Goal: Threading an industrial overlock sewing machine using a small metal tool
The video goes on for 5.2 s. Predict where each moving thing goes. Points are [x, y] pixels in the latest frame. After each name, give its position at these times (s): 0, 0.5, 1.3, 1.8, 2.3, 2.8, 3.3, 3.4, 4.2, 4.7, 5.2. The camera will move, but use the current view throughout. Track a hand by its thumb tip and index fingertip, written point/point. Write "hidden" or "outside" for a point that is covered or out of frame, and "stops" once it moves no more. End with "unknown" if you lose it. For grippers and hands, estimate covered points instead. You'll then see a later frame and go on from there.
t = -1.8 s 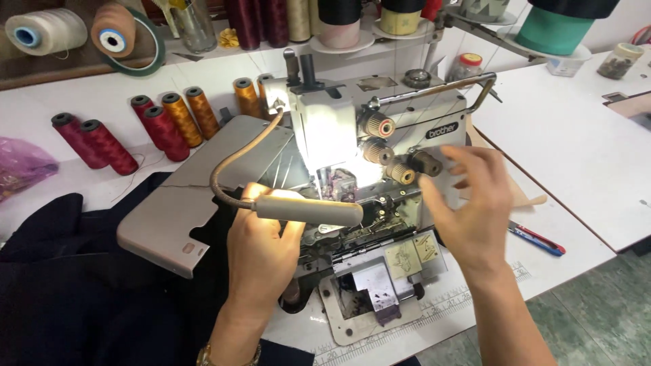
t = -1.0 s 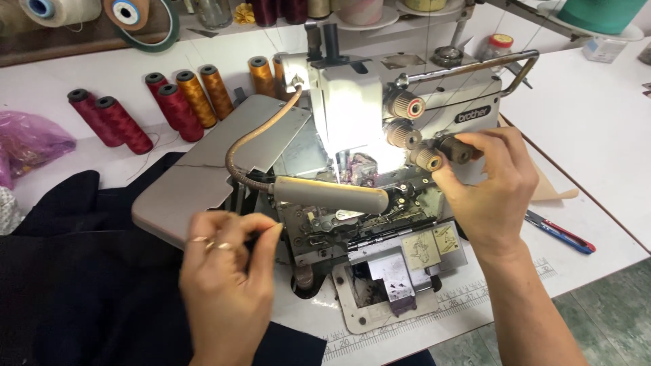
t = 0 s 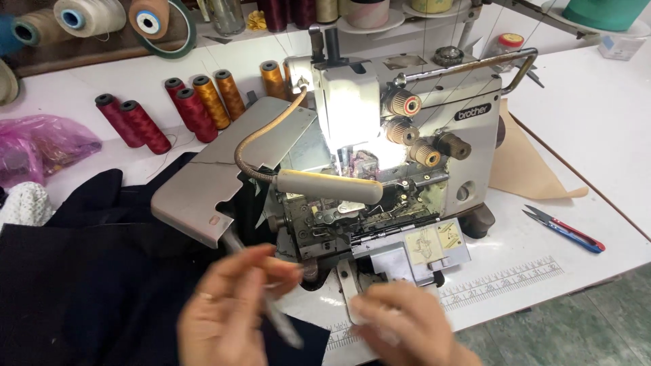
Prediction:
metal tweezers: [264, 300] [391, 204] [506, 117] [503, 114] [508, 118] [542, 143] [597, 183] [566, 209] [418, 202] [408, 216] [427, 197]
left hand: [257, 274]/[268, 253] [396, 304]/[400, 272] [336, 264]/[333, 290] [330, 270]/[330, 294] [331, 269]/[329, 296] [335, 268]/[330, 293] [342, 265]/[335, 293] [342, 265]/[336, 293] [337, 272]/[327, 298] stops
right hand: [356, 324]/[356, 300] [525, 292]/[498, 282] [497, 119]/[500, 136] [494, 116]/[498, 135] [493, 122]/[498, 140] [493, 108]/[505, 133] [643, 150]/[595, 172] [644, 187]/[560, 199] [400, 194]/[396, 188] [397, 204]/[385, 200] [411, 190]/[408, 183]

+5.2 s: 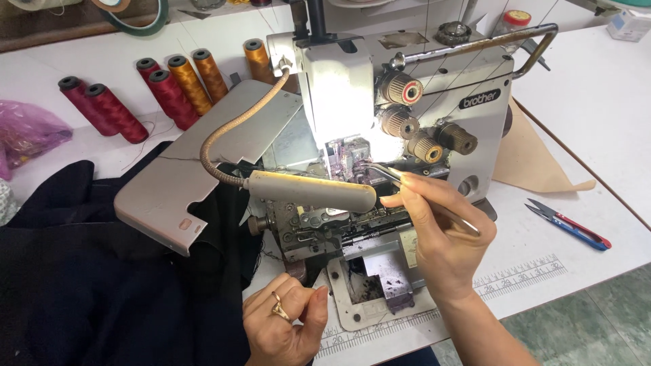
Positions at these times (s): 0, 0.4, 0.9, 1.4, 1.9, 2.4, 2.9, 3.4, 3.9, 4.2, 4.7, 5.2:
metal tweezers: [425, 198] [427, 186] [447, 182] [483, 200] [458, 200] [446, 196] [437, 196] [419, 192] [416, 188] [407, 184] [401, 184] [393, 177]
thin dark sewing thread: [329, 283] [328, 283] [328, 284] [330, 283] [330, 284] [330, 286] [330, 287] hidden hidden hidden [320, 162] [315, 161]
left hand: [322, 284]/[311, 314] [322, 286]/[313, 313] [322, 287]/[312, 316] [325, 286]/[312, 315] [326, 287]/[312, 315] [328, 288]/[314, 317] [327, 290]/[313, 320] [312, 293]/[308, 321] [277, 184]/[287, 184] [278, 180]/[296, 185] [273, 170]/[278, 180] [281, 167]/[287, 173]
right hand: [407, 189]/[405, 181] [422, 183]/[423, 167] [463, 188]/[469, 171] [477, 195]/[480, 181] [446, 191]/[443, 178] [438, 188]/[434, 174] [428, 188]/[428, 176] [411, 183]/[409, 170] [401, 176]/[402, 164] [388, 170]/[387, 162] [395, 175]/[391, 172] [385, 176]/[378, 168]

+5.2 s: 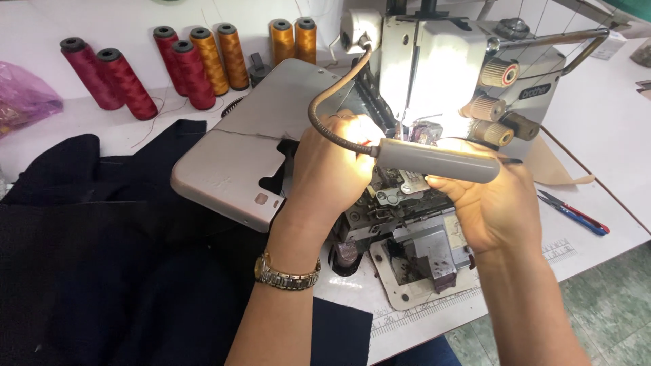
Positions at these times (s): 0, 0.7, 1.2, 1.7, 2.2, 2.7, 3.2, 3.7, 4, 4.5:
metal tweezers: [473, 156] [471, 145] [478, 151] [508, 156] [528, 162] [531, 181] [511, 181] [511, 165] [508, 160] [486, 167]
thin dark sewing thread: [395, 137] [394, 132] [400, 133] [408, 135] [423, 139] [406, 143] [406, 142] [411, 138] [423, 136] [404, 140]
left hand: [361, 142]/[367, 148] [361, 146]/[368, 144] [373, 141]/[383, 140] [373, 147]/[394, 151] [389, 153]/[388, 159] [382, 149]/[376, 164] [383, 150]/[378, 163] [389, 148]/[382, 163] [398, 148]/[386, 155] [374, 149]/[391, 155]
right hand: [465, 154]/[455, 147] [466, 145]/[452, 152] [477, 149]/[470, 147] [502, 149]/[510, 144] [527, 167]/[526, 159] [514, 183]/[523, 176] [493, 178]/[497, 171] [495, 159]/[494, 152] [500, 150]/[492, 145] [480, 155]/[479, 154]

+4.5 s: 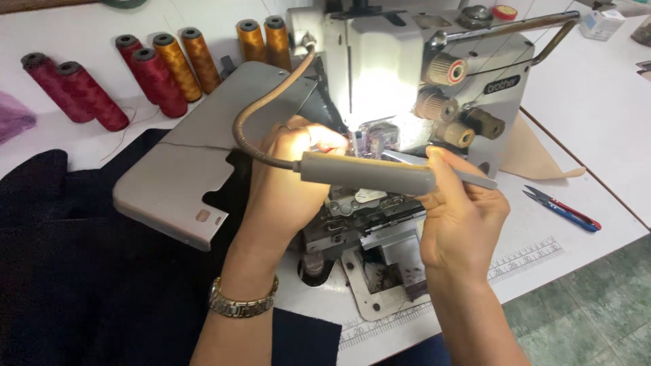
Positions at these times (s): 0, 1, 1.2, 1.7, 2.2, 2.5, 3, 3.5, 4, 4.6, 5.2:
metal tweezers: [442, 169] [429, 161] [427, 160] hidden hidden hidden hidden [436, 163] [461, 186] [484, 199] [491, 205]
thin dark sewing thread: [353, 144] hidden hidden hidden hidden hidden [345, 138] [339, 141] [326, 151] [315, 145] hidden
left hand: [320, 156]/[336, 162] [313, 149]/[313, 156] [310, 149]/[312, 158] [307, 153]/[313, 158] [307, 153]/[313, 157] [316, 151]/[311, 165] [314, 153]/[312, 163] [315, 159]/[323, 149] [296, 172]/[292, 163] [276, 168]/[291, 141] [299, 174]/[293, 185]
right hand: [435, 156]/[436, 155] [405, 182]/[397, 181] [407, 160]/[404, 179] [413, 165]/[414, 172] [421, 148]/[413, 139] [411, 154]/[405, 156] [406, 153]/[398, 154] [452, 149]/[418, 159] [480, 175]/[456, 176] [521, 205]/[491, 191] [514, 208]/[495, 195]

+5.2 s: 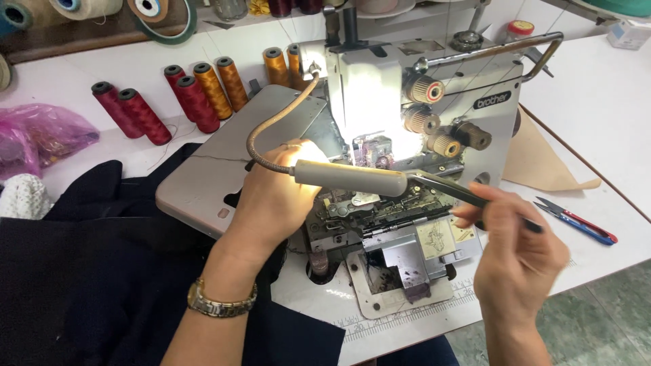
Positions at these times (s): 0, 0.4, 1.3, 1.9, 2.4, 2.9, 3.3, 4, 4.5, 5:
metal tweezers: [475, 200] [447, 182] [447, 186] [437, 178] [444, 169] [425, 172] [441, 174] [477, 200] [355, 264] [317, 243]
grey swing-out cloth plate: [232, 161] [232, 161] [232, 161] [232, 161] [232, 161] [232, 161] [232, 161] [232, 161] [232, 161] [249, 166]
thin dark sewing thread: hidden hidden [359, 159] [359, 162] [356, 167] [351, 169] [345, 164] [335, 155] stops
left hand: [308, 173]/[302, 181] [321, 160]/[320, 175] [342, 165]/[349, 169] [331, 160]/[328, 179] [329, 169]/[330, 184] [342, 177]/[334, 183] [333, 181]/[317, 194] [284, 170]/[310, 172] [305, 157]/[298, 163] [297, 154]/[281, 146]
right hand: [494, 203]/[479, 191] [451, 180]/[436, 172] [433, 183]/[432, 175] [435, 175]/[428, 173] [442, 166]/[436, 162] [424, 172]/[419, 164] [442, 171]/[437, 164] [472, 196]/[465, 189] [263, 289]/[245, 265] [176, 235]/[183, 236]

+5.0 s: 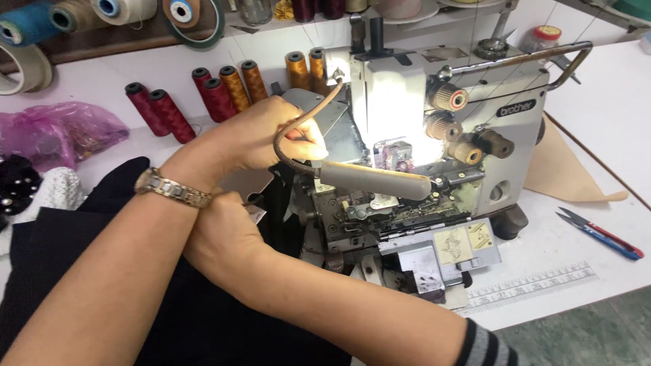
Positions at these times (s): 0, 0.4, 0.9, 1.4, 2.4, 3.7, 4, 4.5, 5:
metal tweezers: [330, 244] [311, 232] [370, 224] [504, 277] [519, 272] [584, 195] [543, 195] [545, 203] [565, 206]
grey swing-out cloth plate: [267, 168] [294, 183] [329, 168] [338, 178] stops
hinged front looper cover with diagram sticker: [439, 252] [439, 252] [439, 252] [439, 252] [439, 251] [442, 202] stops
thin dark sewing thread: [346, 160] [346, 158] [341, 165] [335, 171] hidden hidden hidden hidden hidden
left hand: [313, 158]/[298, 150] [298, 153]/[283, 136] [309, 159]/[310, 170] [306, 182]/[316, 176] [306, 183]/[311, 182] [305, 182]/[308, 185] [309, 180]/[305, 186] [305, 175]/[302, 180] [317, 164]/[312, 164]
right hand: [196, 231]/[202, 233] [234, 243]/[235, 234] [301, 247]/[303, 262] [460, 256]/[463, 251] [509, 261]/[504, 253] [576, 195]/[565, 186] [538, 206]/[531, 199] [542, 207]/[540, 205] [492, 231]/[488, 224]

